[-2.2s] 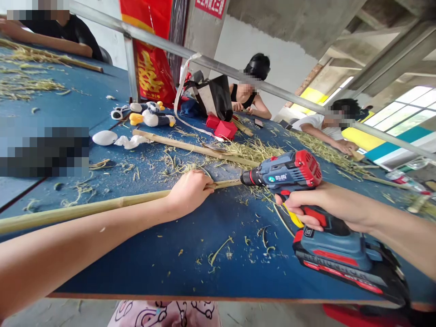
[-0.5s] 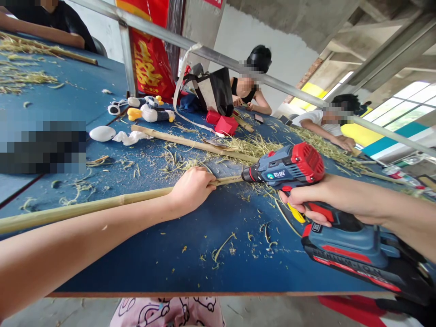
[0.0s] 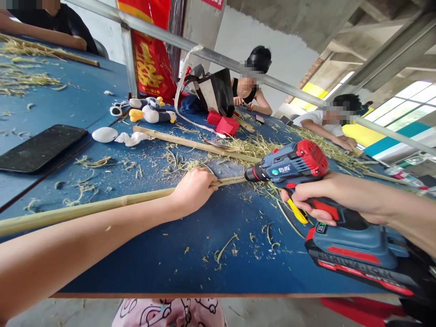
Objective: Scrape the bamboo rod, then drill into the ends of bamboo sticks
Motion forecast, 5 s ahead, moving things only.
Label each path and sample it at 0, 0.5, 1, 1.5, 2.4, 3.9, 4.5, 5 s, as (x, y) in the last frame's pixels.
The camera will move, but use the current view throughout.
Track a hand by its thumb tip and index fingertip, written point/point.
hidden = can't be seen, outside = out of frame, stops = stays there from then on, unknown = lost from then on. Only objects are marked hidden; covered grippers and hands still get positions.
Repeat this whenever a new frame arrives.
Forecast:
red and blue cordless drill: (306, 168) (305, 171) (302, 169) (302, 170) (302, 171) (300, 169) (298, 169) (288, 172)
right hand: (290, 199)/(291, 204) (292, 202)/(296, 206) (289, 200)/(301, 207) (290, 201)/(303, 207) (290, 202)/(305, 209) (289, 202)/(302, 208) (287, 200)/(304, 208) (281, 202)/(291, 206)

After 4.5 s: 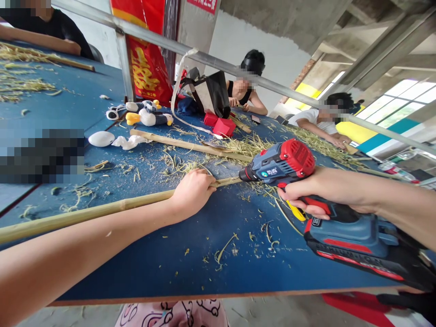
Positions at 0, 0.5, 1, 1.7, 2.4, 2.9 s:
red and blue cordless drill: (294, 167) (284, 170) (288, 170) (293, 170) (298, 171) (302, 171)
right hand: (284, 198)/(301, 205) (278, 200)/(288, 203) unknown

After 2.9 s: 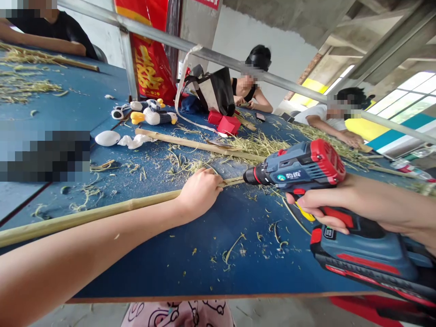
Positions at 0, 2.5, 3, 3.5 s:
red and blue cordless drill: (315, 171) hidden (307, 176) (310, 175)

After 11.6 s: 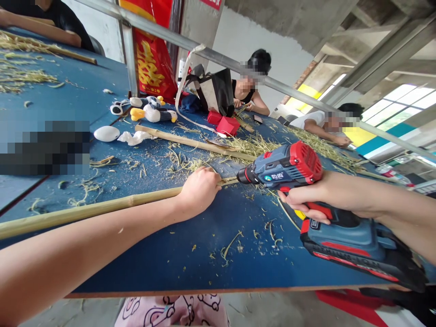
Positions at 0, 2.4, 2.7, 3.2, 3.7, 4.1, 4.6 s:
red and blue cordless drill: (298, 171) hidden (329, 165) stops
long greenish bamboo stick: (132, 200) (123, 190) (124, 186) (145, 184) (142, 177) (146, 188) (119, 192)
left hand: (218, 186)/(217, 188) (213, 175)/(217, 175) (207, 174)/(215, 172) (212, 179)/(217, 175) (205, 173)/(214, 173) (218, 184)/(220, 178) (181, 185)/(182, 186)

